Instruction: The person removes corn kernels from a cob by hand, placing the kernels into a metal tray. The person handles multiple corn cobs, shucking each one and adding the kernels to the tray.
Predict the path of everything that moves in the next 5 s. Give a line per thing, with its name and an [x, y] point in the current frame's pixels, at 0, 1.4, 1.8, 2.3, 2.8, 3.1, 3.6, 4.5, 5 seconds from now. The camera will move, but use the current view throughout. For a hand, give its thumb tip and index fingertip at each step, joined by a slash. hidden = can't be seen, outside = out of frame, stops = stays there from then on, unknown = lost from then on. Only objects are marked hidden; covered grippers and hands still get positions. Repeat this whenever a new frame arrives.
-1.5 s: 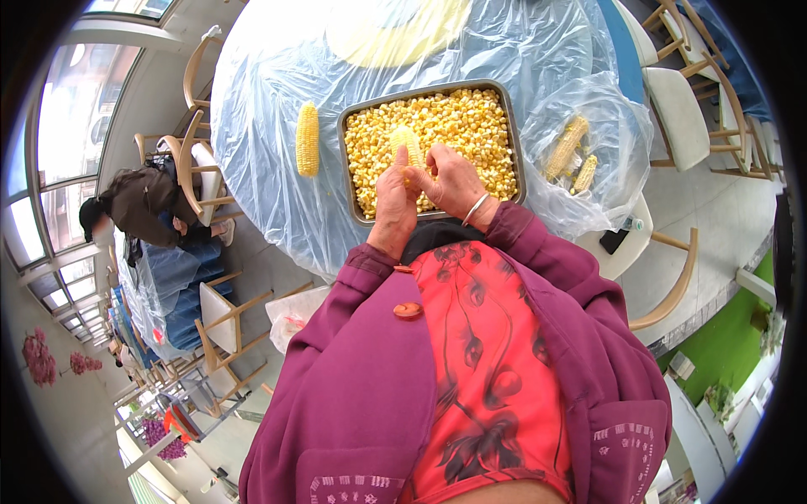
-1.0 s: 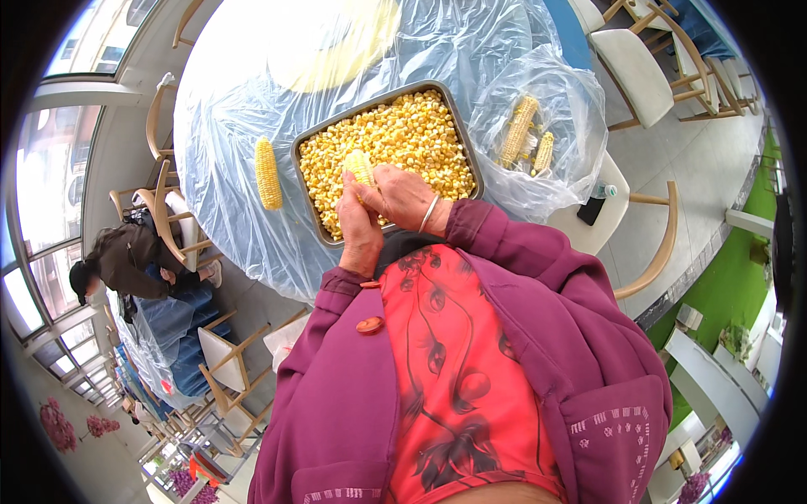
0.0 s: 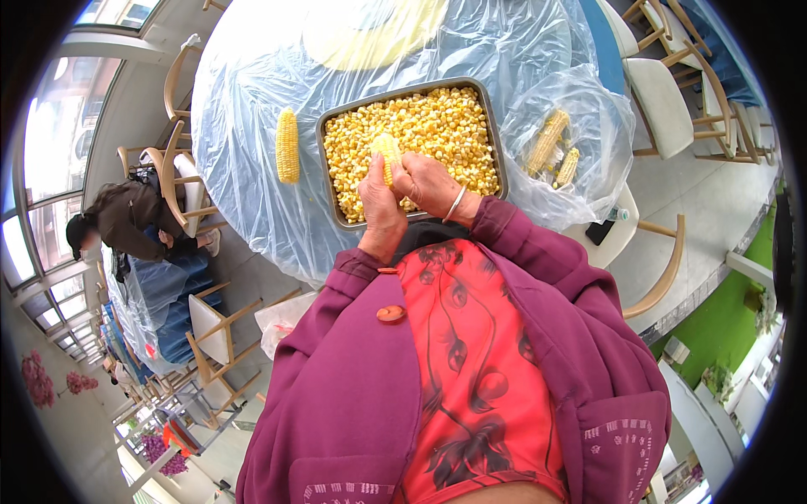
left hand: [373, 155]/[390, 151] [379, 160]/[393, 153] [383, 161]/[400, 157] [376, 161]/[398, 157] [380, 164]/[400, 160] [386, 163]/[409, 168] [386, 162]/[407, 163] [379, 160]/[403, 156] [383, 164]/[406, 163]
right hand: [392, 171]/[400, 173] [397, 171]/[405, 178] [407, 169]/[410, 179] [384, 165]/[405, 174] [395, 165]/[410, 172] [405, 168]/[414, 173] [417, 145]/[415, 172] [407, 150]/[413, 168] [396, 172]/[406, 165]

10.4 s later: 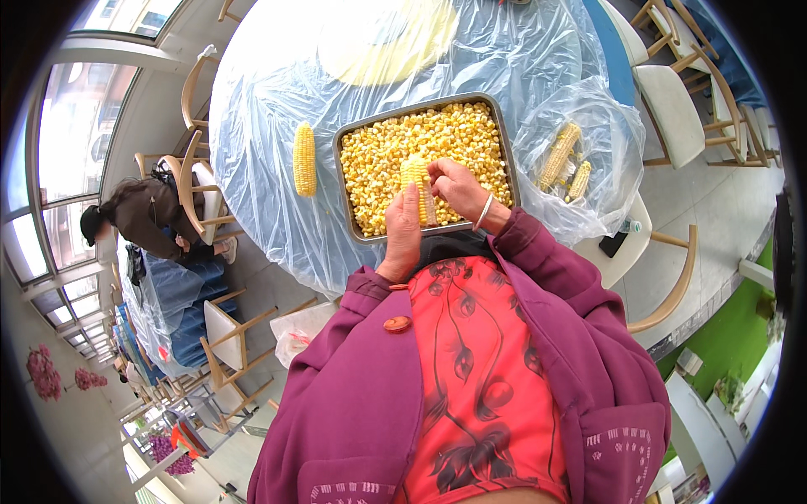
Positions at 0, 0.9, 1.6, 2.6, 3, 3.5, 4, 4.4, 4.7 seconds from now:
left hand: [410, 185]/[428, 188] [406, 186]/[428, 184] [409, 187]/[427, 188] [407, 189]/[425, 189] [406, 189]/[425, 186] [407, 191]/[427, 192] [406, 190]/[428, 189] [395, 190]/[419, 182] [378, 186]/[405, 177]
right hand: [433, 181]/[421, 177] [429, 177]/[422, 178] [423, 176]/[422, 184] [419, 173]/[418, 182] [425, 170]/[420, 183] [419, 169]/[430, 173] [432, 164]/[435, 173] [433, 145]/[426, 170] [439, 136]/[420, 161]

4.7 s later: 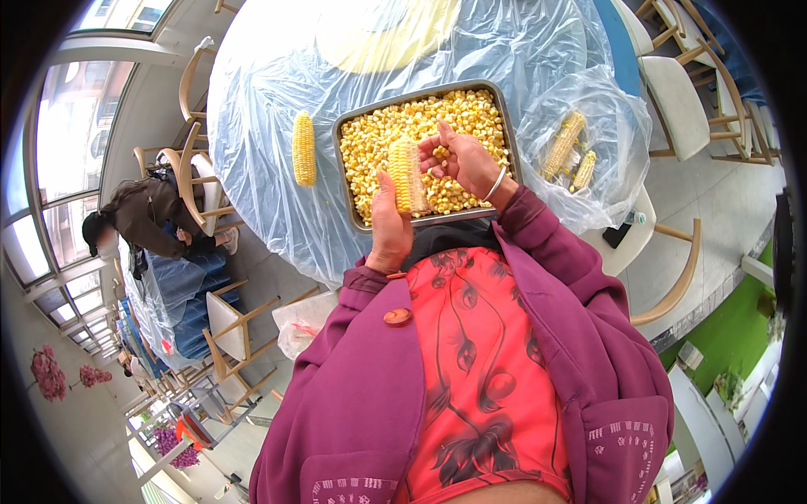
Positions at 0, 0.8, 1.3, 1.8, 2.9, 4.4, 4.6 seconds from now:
partly shelled yellow corn cob: [406, 174] [395, 161] [399, 170] [403, 174] [403, 168] [413, 173] [413, 173]
left hand: [379, 174]/[407, 165] [379, 162]/[398, 151] [380, 169]/[401, 162] [389, 174]/[411, 171] [393, 167]/[412, 163] [398, 172]/[422, 174] [403, 171]/[425, 179]
right hand: [442, 123]/[423, 148] [412, 167]/[429, 176] [392, 197]/[420, 177] [408, 188]/[417, 190] [411, 165]/[415, 173] [423, 149]/[422, 165] [419, 137]/[422, 171]

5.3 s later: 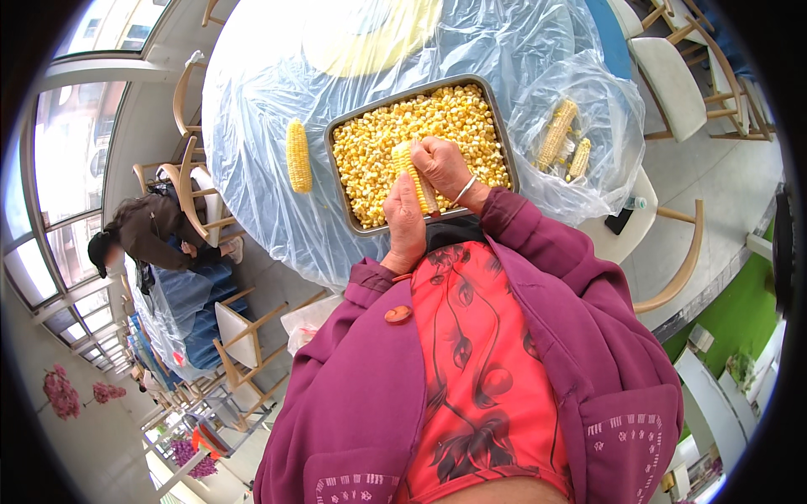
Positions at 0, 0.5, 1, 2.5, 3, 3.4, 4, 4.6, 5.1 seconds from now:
partly shelled yellow corn cob: [412, 175] [412, 174] [399, 172] [388, 168] [393, 168] [393, 163] [396, 167] stops
left hand: [398, 175]/[422, 184] [398, 174]/[422, 169] [375, 171]/[399, 163] [367, 169]/[393, 159] [378, 168]/[401, 163] [378, 165]/[401, 161] [379, 171]/[401, 164] stops
right hand: [412, 144]/[421, 161] [418, 131]/[419, 157] [427, 132]/[430, 129] [382, 190]/[406, 187] [401, 182]/[409, 185] [399, 155]/[407, 173] [391, 176]/[407, 168] [412, 147]/[414, 163] [389, 159]/[405, 159]

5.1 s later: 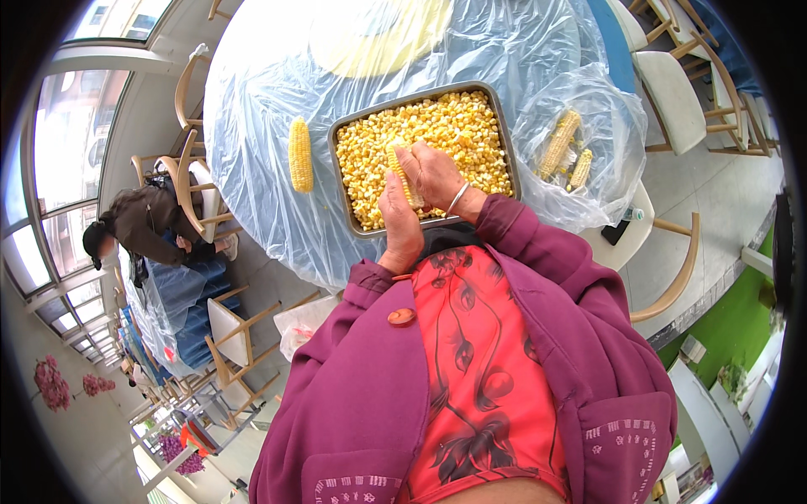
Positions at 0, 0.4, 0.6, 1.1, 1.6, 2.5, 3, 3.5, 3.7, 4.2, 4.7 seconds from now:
left hand: [387, 177]/[409, 172] [394, 180]/[416, 184] [394, 179]/[415, 182] [389, 178]/[412, 179] [395, 178]/[419, 179] [392, 177]/[414, 182] [390, 174]/[415, 166] [382, 169]/[406, 156] [380, 171]/[403, 160] [393, 174]/[413, 177] [404, 180]/[422, 180]
right hand: [393, 162]/[409, 162] [407, 157]/[414, 167] [407, 158]/[415, 169] [398, 158]/[411, 166] [413, 153]/[417, 163] [396, 151]/[416, 159] [422, 136]/[417, 152] [427, 120]/[417, 146] [425, 125]/[417, 141] [424, 129]/[429, 129] [418, 141]/[426, 152]

